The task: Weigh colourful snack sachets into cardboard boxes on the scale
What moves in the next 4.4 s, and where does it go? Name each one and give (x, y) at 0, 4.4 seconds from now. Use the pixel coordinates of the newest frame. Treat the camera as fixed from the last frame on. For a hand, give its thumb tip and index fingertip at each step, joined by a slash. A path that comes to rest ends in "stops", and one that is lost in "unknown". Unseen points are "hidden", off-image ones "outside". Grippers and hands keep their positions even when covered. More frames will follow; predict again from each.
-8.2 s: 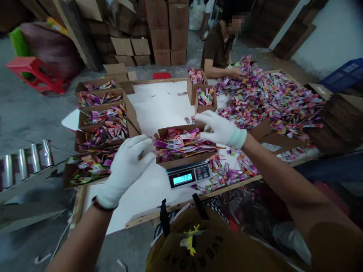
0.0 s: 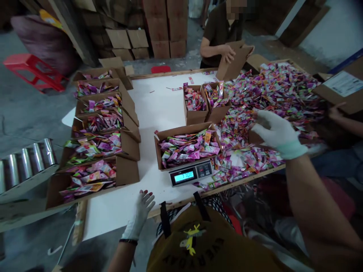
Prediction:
right hand: (250, 126)/(250, 115) (221, 125)/(217, 110)

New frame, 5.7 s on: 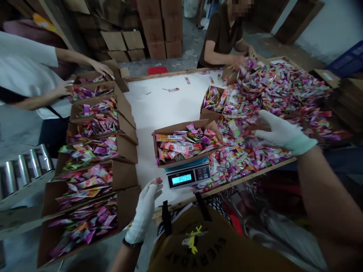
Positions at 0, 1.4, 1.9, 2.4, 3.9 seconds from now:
handful of colourful sachets: hidden (270, 122) (262, 117) (249, 102) hidden
left hand: (157, 182)/(159, 181) (154, 183)/(156, 181) (150, 185)/(149, 182) (183, 154)/(186, 145) (149, 147)/(143, 140)
right hand: (251, 132)/(251, 114) (261, 130)/(265, 124) (253, 127)/(258, 125) (232, 120)/(238, 125) (233, 132)/(234, 114)

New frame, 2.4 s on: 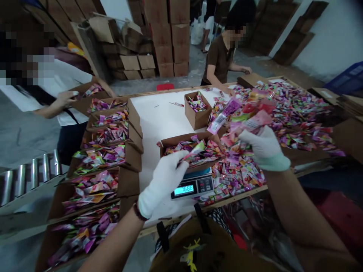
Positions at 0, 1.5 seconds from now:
left hand: (188, 161)/(190, 154) (157, 154)/(152, 148)
right hand: (232, 132)/(238, 137) (235, 143)/(236, 127)

